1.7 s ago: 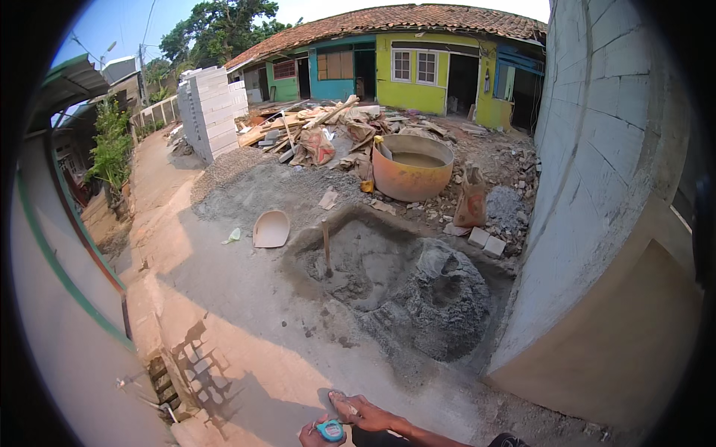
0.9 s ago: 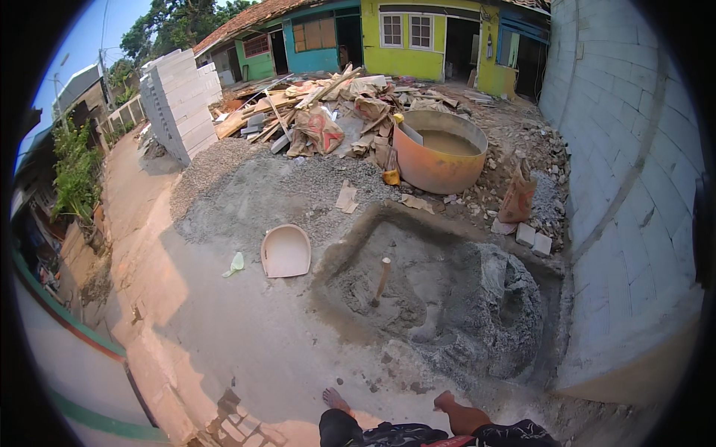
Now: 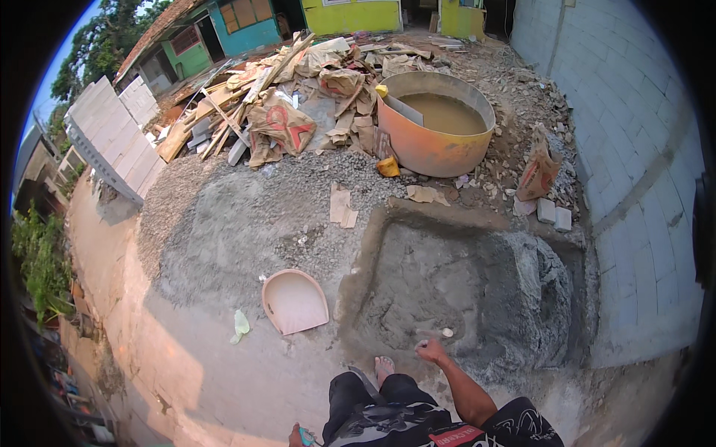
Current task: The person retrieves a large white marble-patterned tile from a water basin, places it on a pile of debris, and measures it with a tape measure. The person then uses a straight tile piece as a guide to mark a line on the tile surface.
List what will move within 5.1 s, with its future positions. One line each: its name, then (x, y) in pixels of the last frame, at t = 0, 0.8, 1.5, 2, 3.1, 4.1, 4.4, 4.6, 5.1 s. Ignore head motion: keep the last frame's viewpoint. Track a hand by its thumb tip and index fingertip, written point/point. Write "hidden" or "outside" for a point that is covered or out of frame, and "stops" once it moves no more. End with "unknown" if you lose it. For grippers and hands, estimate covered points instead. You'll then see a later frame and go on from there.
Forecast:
teal and pink tape measure: (307, 437) (287, 252) (302, 204) (348, 115) (382, 95) (356, 92) (344, 139) (333, 166) (376, 166)
yellow sponge: (381, 91) (381, 91) (381, 91) (381, 91) (391, 109) (366, 111) (367, 127) stops
left hand: (293, 421)/(305, 427) (286, 236)/(291, 245) (306, 192)/(306, 200) (355, 113)/(354, 116) (389, 94)/(383, 100) (364, 92)/(357, 95) (351, 137)/(345, 142) (339, 166)/(333, 174) (375, 172)/(372, 170)
right hand: (416, 350)/(417, 350) (431, 285)/(434, 292) (429, 215)/(430, 220) (425, 154)/(427, 159) (437, 146)/(438, 149) (445, 134)/(446, 136) (416, 116)/(422, 117) (408, 119)/(414, 120) (417, 119)/(422, 120)

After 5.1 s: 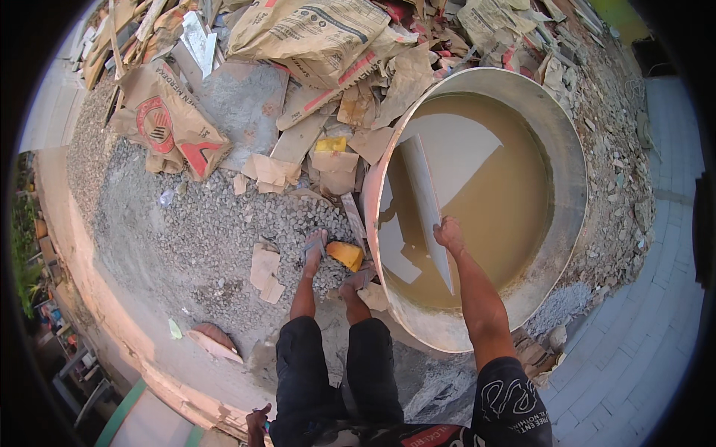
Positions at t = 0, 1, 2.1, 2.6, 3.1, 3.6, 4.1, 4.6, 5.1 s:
teal and pink tape measure: (266, 426) (248, 355) (388, 387) (324, 308) (245, 298) (254, 296) (400, 422) (353, 410) (331, 384)
large white marble-patterned tile: (428, 207) (496, 316) (446, 414) (471, 419) (475, 411) (474, 411) (437, 399) (406, 387) (395, 379)
left hand: (269, 404)/(264, 413) (259, 343)/(257, 343) (399, 399)/(389, 393) (349, 310)/(344, 308) (267, 286)/(263, 288) (278, 285)/(272, 287) (416, 440)/(406, 425) (375, 419)/(365, 413) (356, 387)/(341, 387)
right hand: (433, 225)/(442, 225) (516, 377)/(522, 373) outside outside outside (477, 433)/(480, 443) (423, 435)/(427, 436) (371, 430)/(379, 428) (347, 427)/(356, 425)

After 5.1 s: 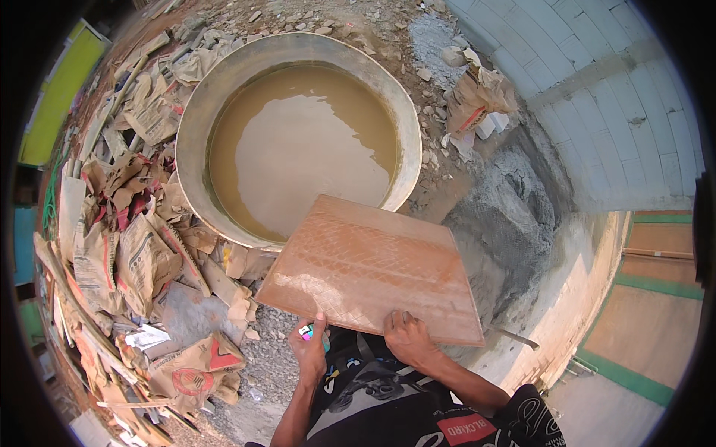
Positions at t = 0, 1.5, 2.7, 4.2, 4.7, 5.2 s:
teal and pink tape measure: (308, 332) (319, 342) (307, 326) (351, 268) (375, 196) (387, 138)
large white marble-patterned tile: (369, 268) (368, 268) (427, 179) (533, 162) (486, 45) outside
left hand: (319, 314)/(324, 325) (335, 329)/(333, 340) (311, 312)/(312, 316) (358, 252)/(346, 249) (377, 179)/(369, 181) (377, 128)/(375, 133)
right hand: (393, 331)/(396, 322) (385, 342)/(389, 323) (470, 191)/(478, 187) (568, 180)/(569, 180) (513, 53)/(520, 57) outside

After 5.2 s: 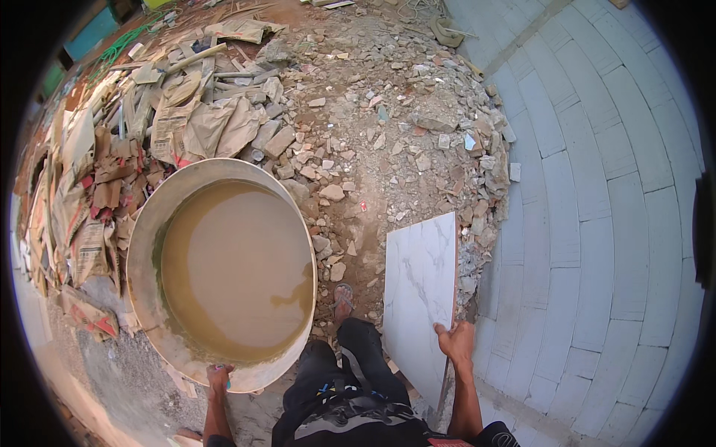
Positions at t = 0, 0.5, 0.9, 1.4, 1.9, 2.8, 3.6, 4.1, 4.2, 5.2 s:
teal and pink tape measure: (226, 378) (251, 348) (219, 262) (218, 48) (227, 99) hidden outside hidden hidden hidden
large white marble-patterned tile: (420, 299) (440, 223) (436, 155) (418, 70) (404, 25) outside outside outside outside outside
left hand: (230, 366)/(226, 366) (256, 332)/(249, 329) (233, 241)/(230, 244) (229, 50)/(224, 54) (243, 89)/(235, 96) outside outside outside outside outside
right hand: (438, 325)/(446, 327) (462, 251)/(470, 253) (463, 196)/(473, 200) (442, 101)/(453, 107) (422, 41)/(432, 47) (402, 7)/(409, 9) outside outside outside outside

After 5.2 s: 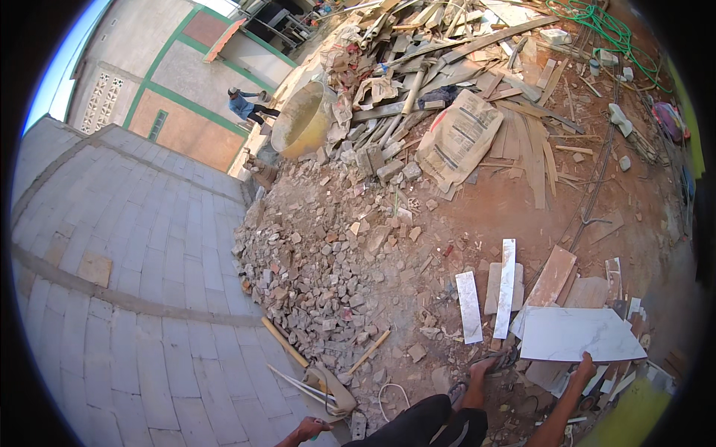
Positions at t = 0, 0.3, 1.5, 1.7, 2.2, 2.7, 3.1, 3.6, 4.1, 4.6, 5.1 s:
teal and pink tape measure: hidden hidden (457, 392) (477, 392) (489, 374) (488, 370) hidden hidden hidden (502, 391) (523, 354)
large white marble-patterned tile: (576, 334) (573, 335) (545, 351) (545, 349) (554, 337) (554, 331) (561, 330) stops
left hand: (332, 427)/(329, 426) (315, 441)/(322, 446) (469, 387)/(466, 386) (487, 376)/(486, 382) (496, 356)/(499, 362) (498, 357)/(495, 362) outside outside outside (506, 401)/(504, 396) (525, 362)/(522, 356)
right hand: (589, 352)/(586, 355) (572, 352)/(570, 360) (522, 391)/(521, 393) (520, 390)/(519, 391) (527, 375)/(525, 377) (526, 391)/(530, 387) outside outside outside (507, 387)/(508, 385) (501, 388)/(503, 377)

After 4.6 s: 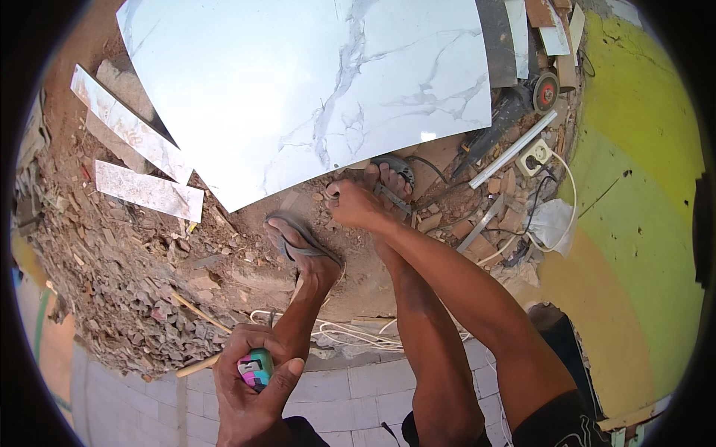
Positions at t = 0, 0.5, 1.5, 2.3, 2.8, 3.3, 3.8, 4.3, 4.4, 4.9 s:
teal and pink tape measure: (256, 368) (175, 233) (142, 188) (263, 186) (336, 172) (354, 162) (360, 170) (393, 179) stops
left hand: (302, 364)/(282, 359) (224, 217)/(199, 219) (173, 166)/(153, 166) (282, 202)/(255, 157) (370, 194)/(328, 149) (371, 144)/(349, 150) (378, 148)/(356, 158) (425, 137)/(395, 147) (429, 134)/(395, 146) (427, 131)/(392, 145)
right hand: (334, 204)/(335, 193) (323, 221)/(304, 201) (337, 221)/(322, 215) (290, 186)/(283, 161) (349, 172)/(352, 156) (485, 109)/(480, 114) (477, 116)/(474, 119) (477, 119)/(477, 122) (478, 119)/(477, 122) (486, 120)/(483, 118)

